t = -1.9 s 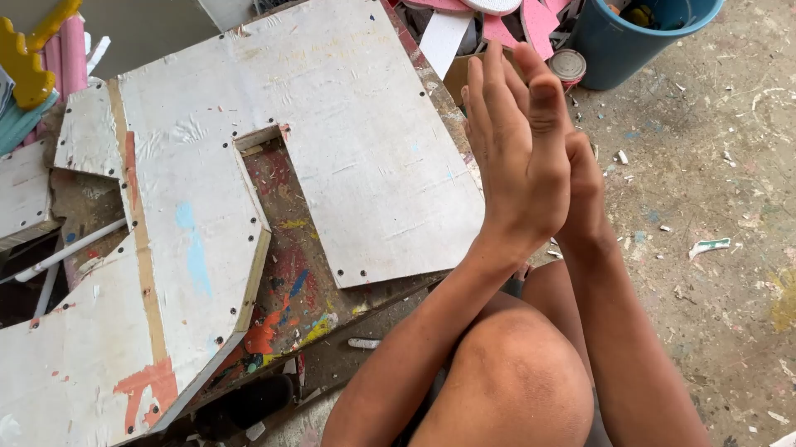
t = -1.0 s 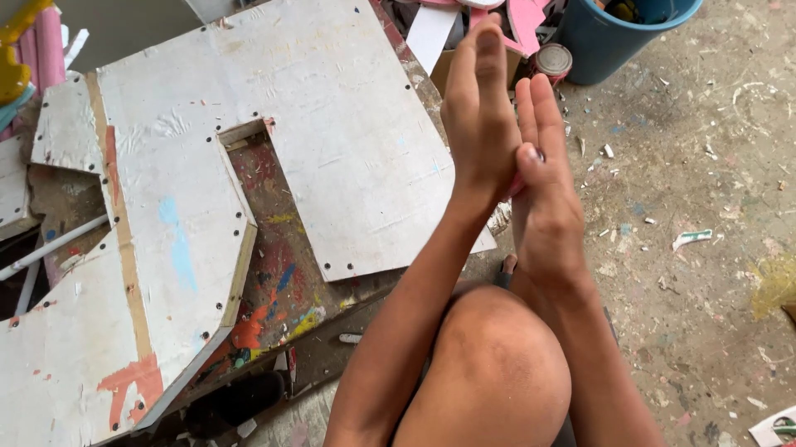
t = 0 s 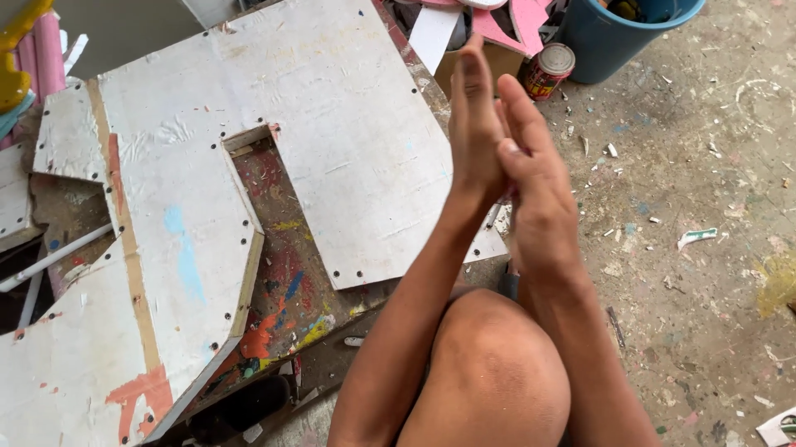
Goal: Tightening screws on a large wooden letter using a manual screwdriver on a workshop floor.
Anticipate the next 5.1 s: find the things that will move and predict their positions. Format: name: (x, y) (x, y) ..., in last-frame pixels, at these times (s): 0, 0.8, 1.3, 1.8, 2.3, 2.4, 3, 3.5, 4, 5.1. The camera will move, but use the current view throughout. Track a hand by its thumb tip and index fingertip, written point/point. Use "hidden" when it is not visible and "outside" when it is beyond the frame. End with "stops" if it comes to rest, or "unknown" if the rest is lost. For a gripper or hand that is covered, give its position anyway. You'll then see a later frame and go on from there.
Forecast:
red-handled screwdriver: (500, 205) hidden hidden hidden (519, 197) (521, 193) (534, 166) (513, 190) (514, 192) (538, 198)
left hand: (472, 75)/(478, 32) (539, 76)/(520, 37) (595, 95)/(597, 73) (508, 85)/(480, 42) (494, 73)/(497, 10) (492, 82)/(500, 30) (509, 126)/(545, 178) (542, 133)/(510, 201) (535, 151)/(535, 194) (550, 165)/(538, 206)
right hand: (503, 148)/(508, 82) (581, 109)/(550, 82) (573, 169)/(539, 153) (564, 58)/(518, 53) (532, 135)/(504, 100) (534, 139)/(504, 109) (514, 164)/(530, 130) (575, 152)/(546, 143) (520, 201)/(543, 184) (545, 173)/(594, 195)

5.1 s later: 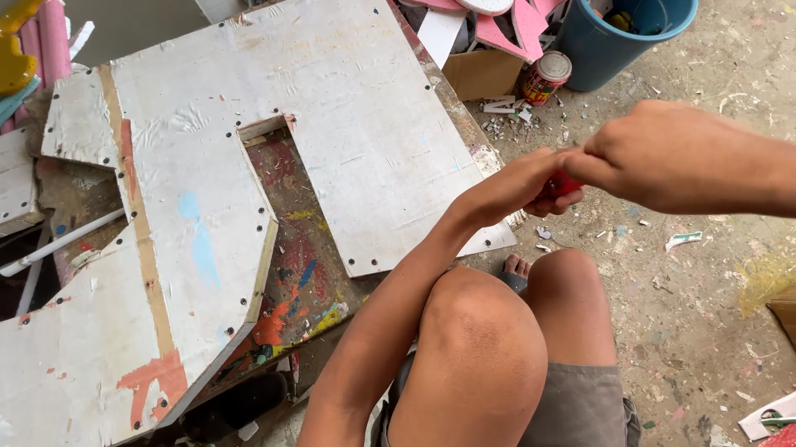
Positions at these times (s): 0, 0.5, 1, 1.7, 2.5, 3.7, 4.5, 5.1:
red-handled screwdriver: (562, 184) (549, 165) (545, 180) (543, 189) (524, 156) (529, 208) (539, 203) (549, 208)
left hand: (578, 150)/(563, 191) (552, 142)/(543, 186) (560, 163)/(534, 194) (553, 160)/(530, 200) (521, 136)/(508, 185) (515, 204)/(534, 209) (483, 116)/(479, 120) (516, 152)/(520, 152)
right hand: (570, 159)/(616, 182) (605, 188)/(601, 149) (607, 165)/(580, 148) (561, 159)/(599, 191) (567, 359)/(593, 328) (606, 234)/(553, 190) (548, 204)/(598, 202) (585, 216)/(583, 196)

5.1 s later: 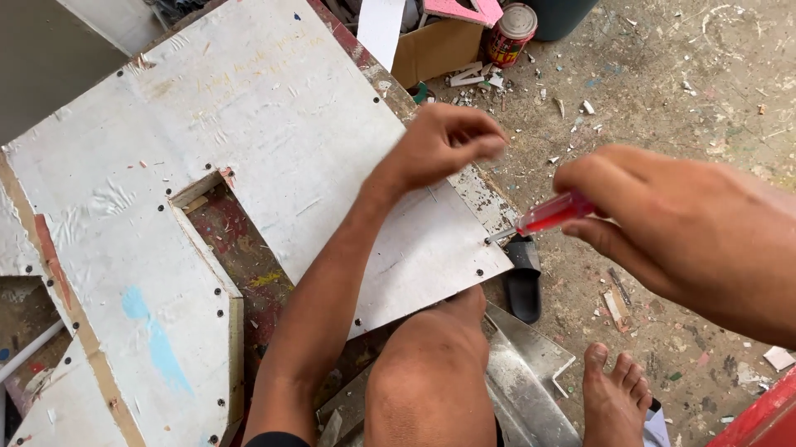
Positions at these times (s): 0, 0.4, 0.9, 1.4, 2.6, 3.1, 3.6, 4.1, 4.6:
red-handled screwdriver: (542, 219) (529, 230) (524, 215) (528, 223) (522, 227) (525, 233) (539, 224) (518, 238) (515, 242)
left hand: (494, 153)/(498, 152) (491, 239)/(530, 220) (504, 234)/(511, 218) (516, 233)/(531, 233) (527, 215)/(535, 242) (525, 219)/(527, 254) (418, 153)/(420, 154) (399, 225)/(398, 210) (392, 246)/(398, 205)
right hand: (585, 225)/(579, 199) (561, 248)/(584, 223) (515, 208)/(603, 217) (603, 207)/(560, 201) (577, 214)/(566, 201) (577, 236)/(570, 214) (542, 207)/(616, 226) (548, 271)/(558, 238) (576, 260)/(534, 229)

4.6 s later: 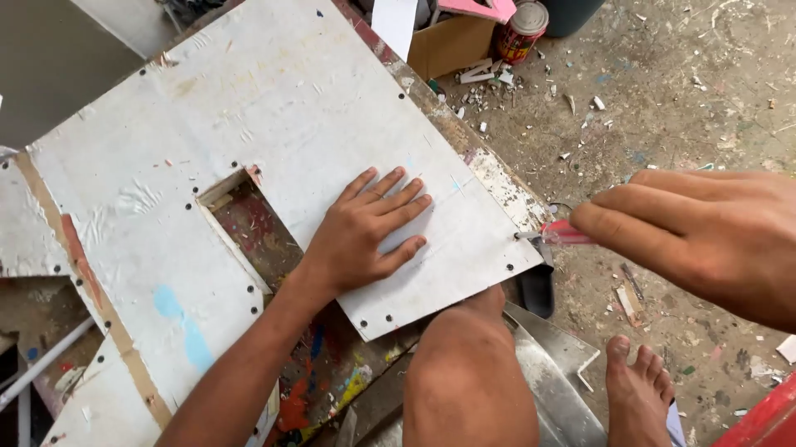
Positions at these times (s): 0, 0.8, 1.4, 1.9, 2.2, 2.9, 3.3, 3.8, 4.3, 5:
red-handled screwdriver: (560, 232) (545, 227) (522, 181) (520, 177) (521, 173) (520, 172) (521, 173) (524, 169) stops
large white wooden letter: (175, 221) (158, 223) (156, 216) (160, 210) stops
small black screw: (517, 236) (504, 242) (488, 202) stops
left hand: (421, 239)/(426, 196) (444, 300)/(441, 224) (432, 270)/(435, 212) (434, 269)/(435, 212) (435, 268)/(435, 210) (436, 269)/(437, 211) stops
right hand: (626, 250)/(582, 217) (621, 210)/(581, 191) (594, 186)/(543, 157) (575, 165)/(551, 142) (514, 169)/(574, 159) (604, 151)/(566, 137) (522, 159)/(576, 159) (533, 149)/(570, 140) (581, 166)/(575, 138) (537, 133)/(606, 185)

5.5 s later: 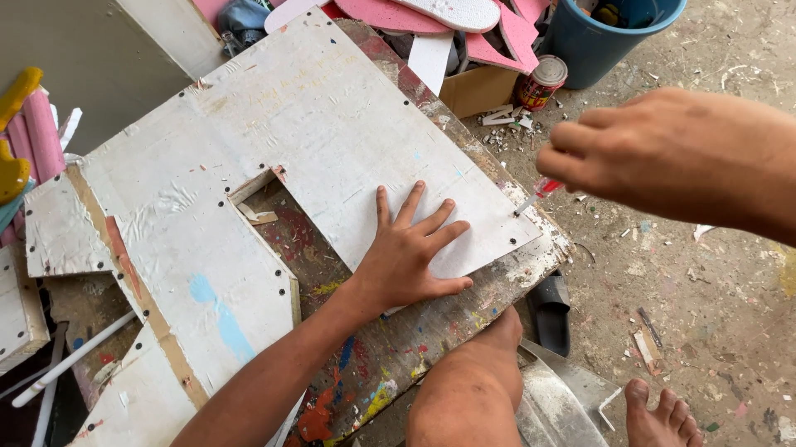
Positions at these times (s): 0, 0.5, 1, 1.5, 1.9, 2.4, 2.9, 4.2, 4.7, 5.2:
red-handled screwdriver: (546, 187) (540, 200) (526, 203) (527, 205) (525, 203) (525, 203) (530, 204) (555, 208) (530, 203) (535, 206)
right hand: (607, 174)/(574, 158) (603, 174)/(596, 161) (577, 167)/(585, 163) (563, 180)/(597, 176) (565, 186)/(590, 193) (584, 170)/(574, 156) (590, 190)/(600, 182) (571, 200)/(637, 216) (588, 174)/(584, 165) (576, 186)/(595, 191)

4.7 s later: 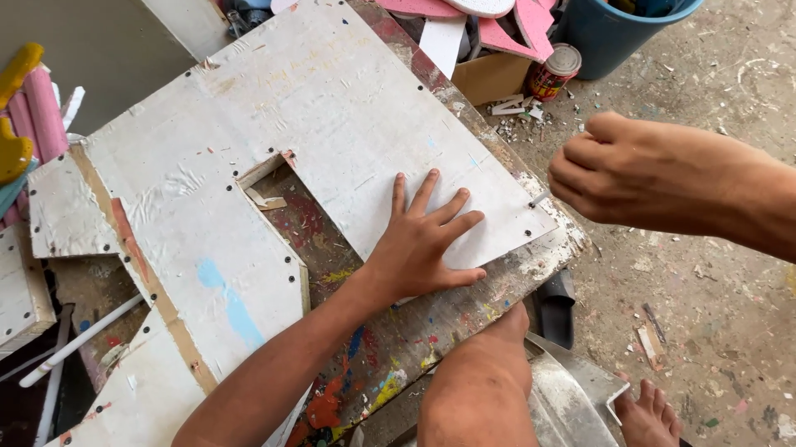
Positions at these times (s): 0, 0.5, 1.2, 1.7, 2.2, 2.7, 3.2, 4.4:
red-handled screwdriver: (542, 197) (549, 201) (544, 198) (548, 197) (543, 198) (542, 200) (561, 200) (557, 191)
right hand: (604, 170)/(601, 160) (592, 181)/(612, 187) (597, 157)/(603, 148) (642, 181)/(662, 177) (573, 171)/(593, 179) (599, 161)/(595, 152) (636, 274)/(638, 268) (607, 190)/(620, 174)

